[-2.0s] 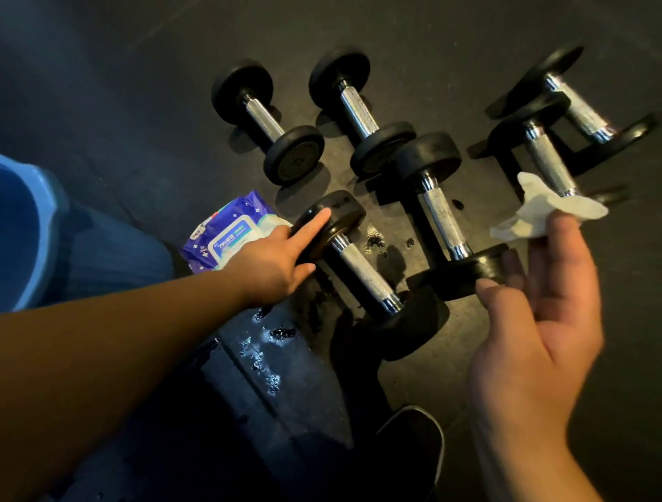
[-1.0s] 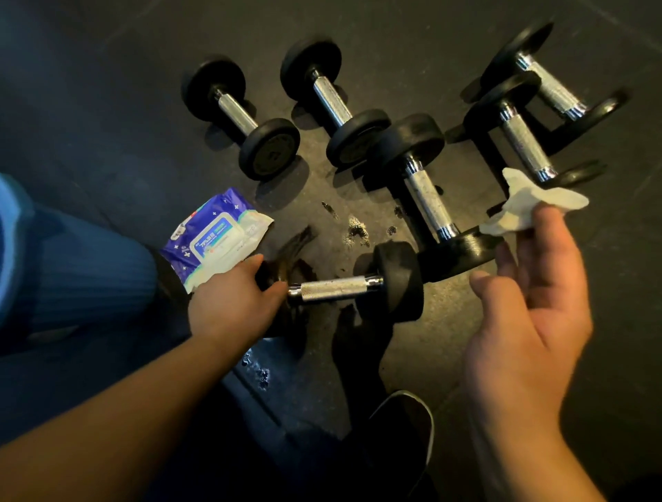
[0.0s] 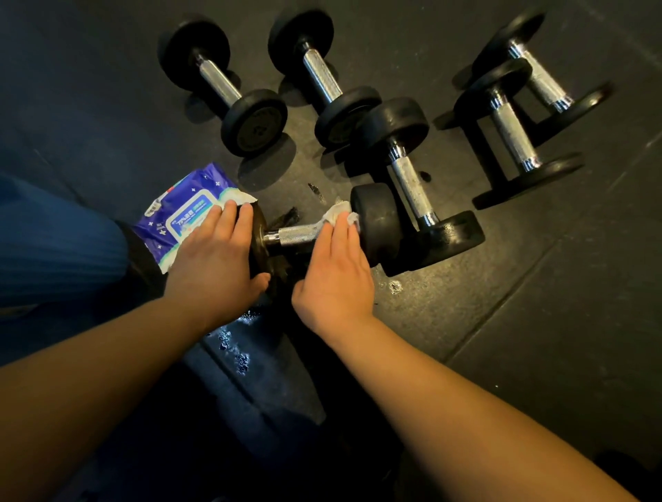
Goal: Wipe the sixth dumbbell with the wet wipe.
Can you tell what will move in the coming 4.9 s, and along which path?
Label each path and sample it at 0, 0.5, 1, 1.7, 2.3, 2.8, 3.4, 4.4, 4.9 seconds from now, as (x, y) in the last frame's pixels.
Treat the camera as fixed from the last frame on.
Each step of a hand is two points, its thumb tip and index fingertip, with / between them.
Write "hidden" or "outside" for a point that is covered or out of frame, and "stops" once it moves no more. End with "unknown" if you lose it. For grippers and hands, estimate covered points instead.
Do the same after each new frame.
black dumbbell with chrome handle: (308, 233) (308, 224) (310, 233) (313, 255) (317, 299) (320, 320) (326, 352) (314, 264) (306, 213)
white wet wipe: (338, 215) (335, 205) (336, 208) (338, 232) (343, 270) (347, 292) (350, 323) (345, 250) (336, 203)
left hand: (267, 281)/(245, 204) (269, 271)/(248, 184) (264, 294)/(248, 201) (265, 331)/(247, 246) (275, 365)/(257, 282) (271, 400)/(250, 313) (279, 428)/(260, 336) (272, 320)/(249, 214) (271, 268)/(246, 167)
right hand: (302, 279)/(333, 217) (299, 268)/(329, 209) (300, 267)/(331, 208) (307, 291)/(332, 232) (318, 328)/(336, 269) (322, 354)/(339, 291) (327, 394)/(342, 322) (327, 325)/(339, 259) (312, 277)/(333, 209)

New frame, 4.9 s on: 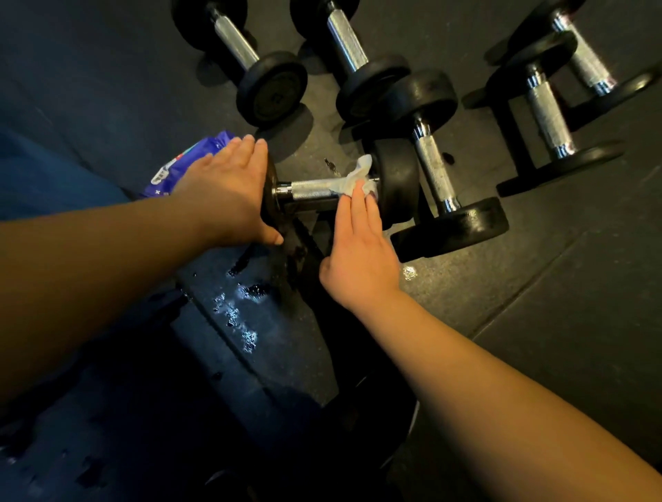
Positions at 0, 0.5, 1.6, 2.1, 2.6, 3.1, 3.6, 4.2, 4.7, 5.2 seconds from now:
black dumbbell with chrome handle: (325, 188) (321, 183) (327, 196) (327, 198) (329, 201) (333, 233) (332, 260) (336, 280) (341, 299) (343, 327)
white wet wipe: (357, 179) (353, 167) (338, 180) (351, 182) (332, 186) (333, 219) (354, 240) (322, 267) (321, 283) (327, 310)
left hand: (285, 245)/(264, 134) (283, 249)/(270, 138) (281, 273)/(272, 167) (281, 276)/(272, 171) (281, 273)/(259, 169) (281, 293)/(259, 195) (287, 315)/(266, 221) (284, 368)/(269, 274) (292, 371)/(269, 280) (292, 409)/(266, 316)
right hand: (327, 257)/(353, 186) (326, 235)/(348, 169) (313, 251)/(330, 186) (320, 253)/(342, 187) (305, 268)/(321, 202) (312, 301)/(324, 236) (333, 311)/(347, 247) (311, 354)/(316, 283) (313, 373)/(316, 301) (329, 396)/(324, 326)

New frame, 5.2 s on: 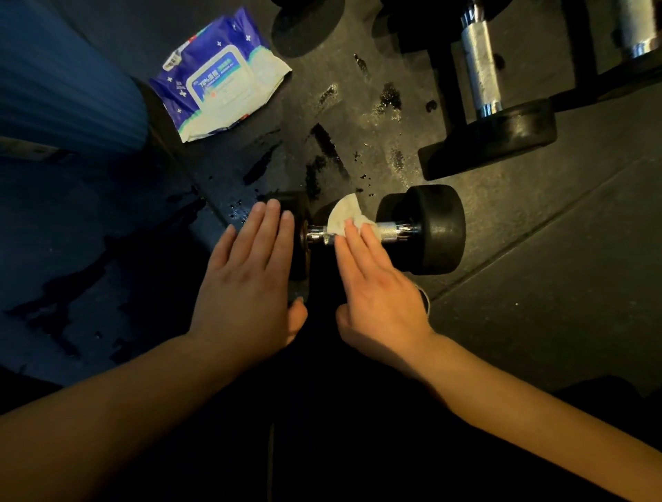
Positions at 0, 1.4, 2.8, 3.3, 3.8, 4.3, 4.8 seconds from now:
black dumbbell with chrome handle: (363, 232) (358, 134) (357, 79) (358, 73) (358, 81) (358, 91) (357, 110)
white wet wipe: (348, 216) (364, 120) (382, 67) (359, 57) (342, 65) (359, 75) (373, 86)
left hand: (308, 303)/(286, 211) (302, 208)/(289, 88) (300, 148)/(286, 10) (295, 134)/(289, 18) (298, 147)/(289, 10) (295, 173)/(285, 34) (298, 198)/(290, 78)
right hand: (343, 298)/(343, 232) (336, 213)/(355, 144) (335, 164)/(369, 92) (324, 157)/(351, 79) (326, 167)/(338, 94) (332, 164)/(354, 93) (338, 177)/(362, 108)

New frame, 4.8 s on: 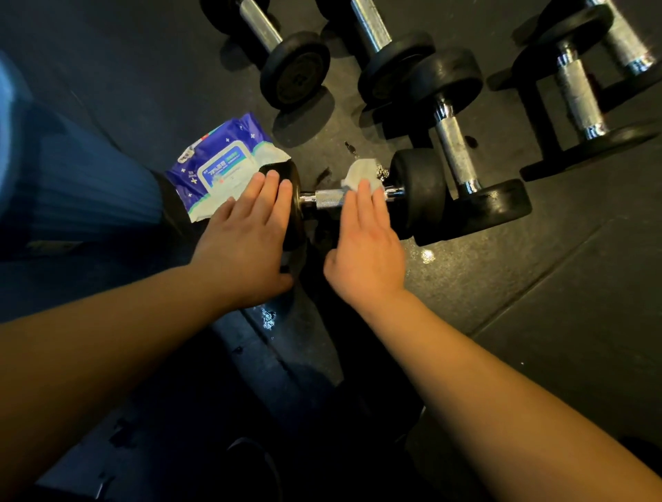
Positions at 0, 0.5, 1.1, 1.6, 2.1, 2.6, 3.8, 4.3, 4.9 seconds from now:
black dumbbell with chrome handle: (350, 197) (353, 225) (355, 239) (352, 221) (355, 250) (357, 288) (363, 307) (358, 289) (355, 247)
white wet wipe: (362, 175) (324, 208) (313, 220) (313, 202) (316, 242) (319, 273) (321, 291) (319, 273) (317, 232)
left hand: (300, 276)/(289, 176) (297, 285)/(285, 192) (296, 318)/(289, 223) (301, 284)/(290, 187) (304, 341)/(293, 243) (304, 370)/(294, 271) (308, 364)/(296, 257) (303, 355)/(293, 252) (302, 300)/(290, 206)
right hand: (336, 252)/(354, 192) (316, 294)/(322, 229) (321, 282)/(308, 228) (316, 278)/(309, 220) (323, 324)/(314, 261) (320, 354)/(312, 290) (330, 369)/(319, 304) (323, 355)/(316, 289) (316, 313)/(310, 248)

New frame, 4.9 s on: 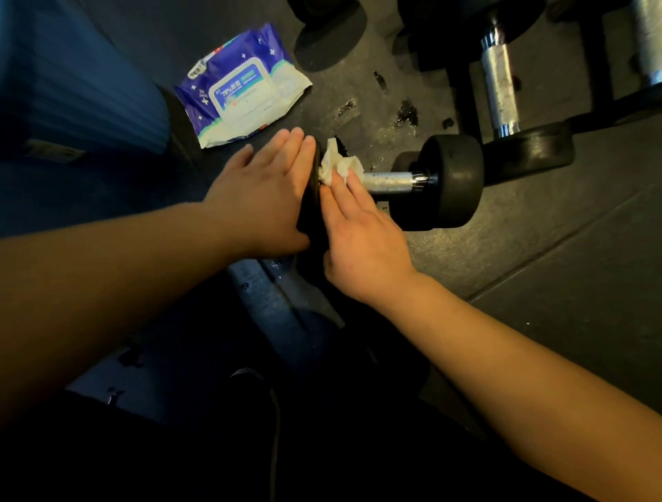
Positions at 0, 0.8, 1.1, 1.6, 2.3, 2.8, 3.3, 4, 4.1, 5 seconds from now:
black dumbbell with chrome handle: (378, 183) (376, 128) (378, 108) (379, 102) (378, 104) (374, 102) (377, 100) (377, 102) (377, 103) (379, 111)
white wet wipe: (337, 165) (339, 120) (339, 109) (384, 88) (360, 90) (408, 90) (392, 90) (347, 86) (356, 88) (367, 99)
left hand: (316, 234)/(312, 130) (308, 202)/(310, 81) (309, 164)/(305, 43) (309, 156)/(304, 35) (308, 158)/(305, 39) (311, 155)/(305, 33) (309, 154)/(307, 41) (306, 156)/(305, 36) (303, 159)/(305, 40) (306, 177)/(306, 54)
right hand: (329, 251)/(328, 183) (334, 202)/(333, 149) (342, 181)/(338, 140) (362, 170)/(382, 121) (340, 171)/(351, 130) (370, 171)/(394, 127) (351, 183)/(368, 129) (347, 151)/(341, 122) (354, 149)/(354, 122) (361, 156)/(372, 112)

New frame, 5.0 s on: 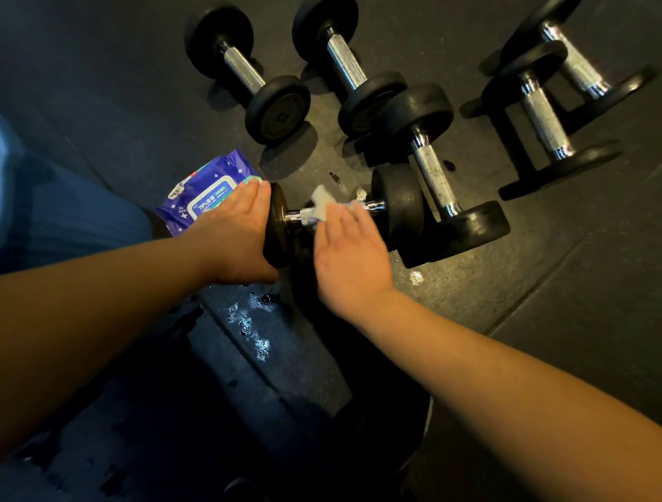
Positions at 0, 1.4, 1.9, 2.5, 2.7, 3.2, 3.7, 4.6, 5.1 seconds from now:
black dumbbell with chrome handle: (334, 212) (338, 256) (344, 280) (343, 282) (341, 264) (336, 224) (331, 193) stops
white wet wipe: (323, 204) (347, 243) (328, 269) (366, 257) (337, 250) (342, 216) (305, 194) (353, 178) (347, 170)
left hand: (277, 277)/(266, 177) (293, 330)/(275, 242) (283, 368)/(270, 283) (299, 354)/(282, 261) (295, 323)/(281, 227) (286, 281)/(274, 187) (280, 251)/(266, 153) stops
right hand: (325, 252)/(329, 212) (352, 291)/(356, 251) (338, 323)/(335, 278) (359, 301)/(364, 268) (342, 303)/(343, 267) (344, 270)/(348, 226) (308, 245)/(305, 204) (341, 232)/(350, 192) (336, 230)/(348, 198)

